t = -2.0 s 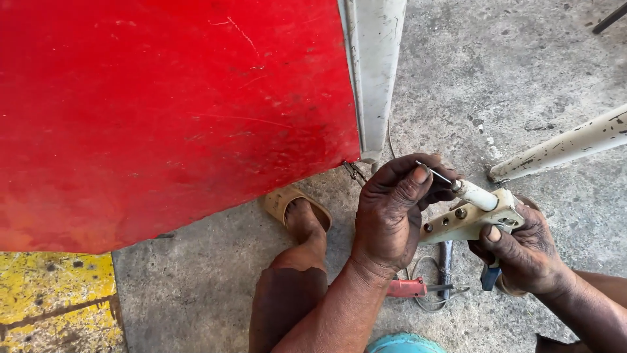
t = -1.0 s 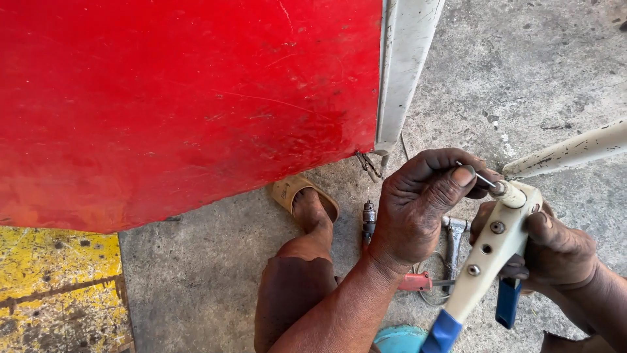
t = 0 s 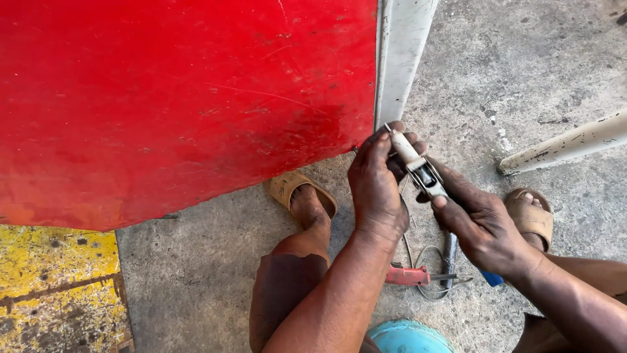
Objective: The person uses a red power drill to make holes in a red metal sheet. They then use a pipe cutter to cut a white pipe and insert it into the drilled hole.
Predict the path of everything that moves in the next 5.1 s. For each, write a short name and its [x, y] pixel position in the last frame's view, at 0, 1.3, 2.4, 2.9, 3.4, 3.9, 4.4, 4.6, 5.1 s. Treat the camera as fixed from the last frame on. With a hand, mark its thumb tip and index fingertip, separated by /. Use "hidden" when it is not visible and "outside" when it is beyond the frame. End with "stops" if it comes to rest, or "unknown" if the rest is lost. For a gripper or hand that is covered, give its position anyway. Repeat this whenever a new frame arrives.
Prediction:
white rivet gun with blue handles: [435, 191] [401, 142] [413, 137] [411, 131] [409, 132] [408, 134] [407, 131] [405, 128] [414, 133]
left hand: [388, 136]/[400, 126] [382, 106]/[378, 89] [429, 121]/[420, 116] [430, 113]/[414, 108] [431, 102]/[414, 108] [427, 118]/[423, 113] [423, 135]/[400, 114] [421, 113]/[416, 109] [444, 122]/[424, 109]
right hand: [437, 201]/[426, 160] [394, 150]/[399, 115] [446, 187]/[437, 120] [453, 188]/[456, 112] [453, 145]/[453, 124] [454, 179]/[440, 123] [452, 129]/[452, 129] [453, 143]/[447, 113] [450, 180]/[443, 110]

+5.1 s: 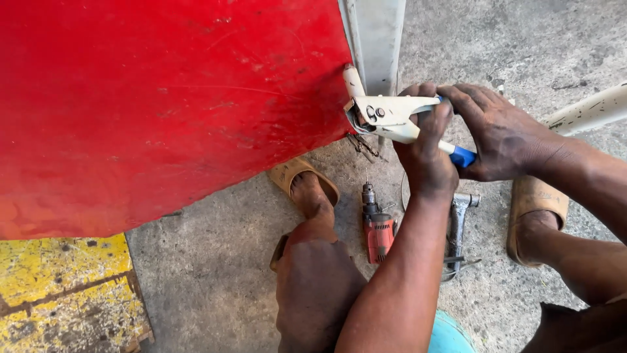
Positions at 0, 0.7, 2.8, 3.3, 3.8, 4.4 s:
white rivet gun with blue handles: [396, 117] [390, 117] [454, 151] [462, 155] stops
red power drill: [378, 233] [378, 233] [378, 233] [366, 223] [368, 225] [476, 303]
left hand: [434, 100]/[413, 86] [422, 92]/[424, 100] unknown
right hand: [447, 162]/[436, 84] [439, 149]/[439, 111] [467, 170]/[478, 181] [359, 234]/[395, 210] [370, 237]/[386, 219] [488, 287]/[452, 211]

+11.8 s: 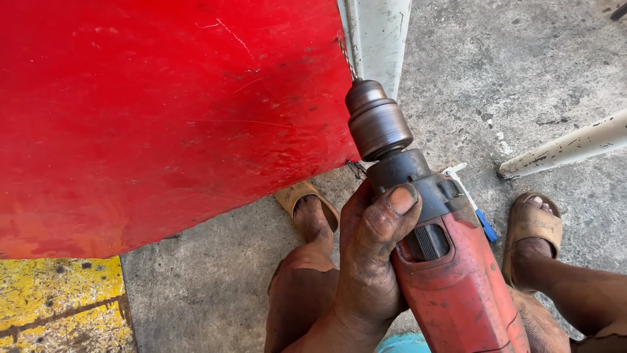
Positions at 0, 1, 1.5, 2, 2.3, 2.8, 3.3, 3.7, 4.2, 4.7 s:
red power drill: [441, 260] [446, 254] [459, 251] [461, 242] [461, 243] [451, 248] [428, 252] [422, 250] [426, 246] [426, 245]
left hand: [405, 196]/[427, 186] [402, 185]/[431, 182] [416, 182]/[429, 177] [424, 174]/[438, 166] [423, 175]/[434, 171] [416, 180]/[434, 173] [382, 191]/[426, 179] [374, 187]/[424, 174] [385, 185]/[424, 174] [383, 183]/[427, 176]

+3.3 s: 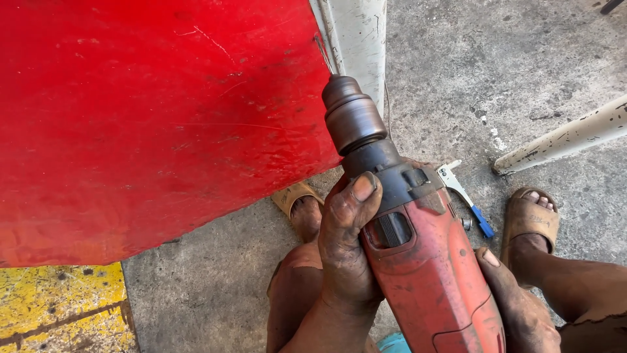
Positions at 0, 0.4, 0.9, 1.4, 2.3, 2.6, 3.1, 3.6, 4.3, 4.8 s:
red power drill: [416, 245] [409, 243] [413, 239] [412, 237] [402, 227] [395, 213] [431, 297] [411, 271] [407, 247] [406, 243]
left hand: [363, 185]/[407, 171] [356, 181]/[405, 167] [366, 178]/[404, 167] [364, 176]/[407, 169] [353, 166]/[402, 149] [343, 151]/[381, 142] [402, 248]/[435, 220] [383, 225]/[411, 230] [376, 193]/[406, 187] [374, 189]/[402, 182]
right hand: [505, 283]/[519, 208] [463, 310]/[482, 255] [490, 283]/[511, 216] [477, 307]/[491, 242] [451, 321]/[482, 239] [423, 317]/[490, 224] outside/[470, 308] outside/[448, 260] [407, 338]/[457, 234] [404, 336]/[462, 232]

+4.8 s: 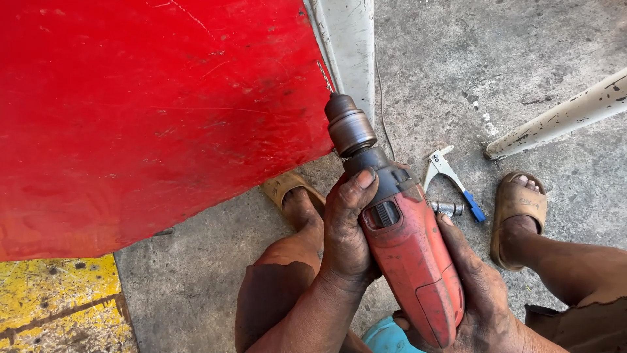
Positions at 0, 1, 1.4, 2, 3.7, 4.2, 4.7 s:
right hand: [399, 324]/[456, 220] [405, 318]/[459, 215] [403, 314]/[454, 214] [397, 319]/[461, 217] [457, 231]/[407, 270] [417, 308]/[459, 224] [402, 328]/[461, 219]

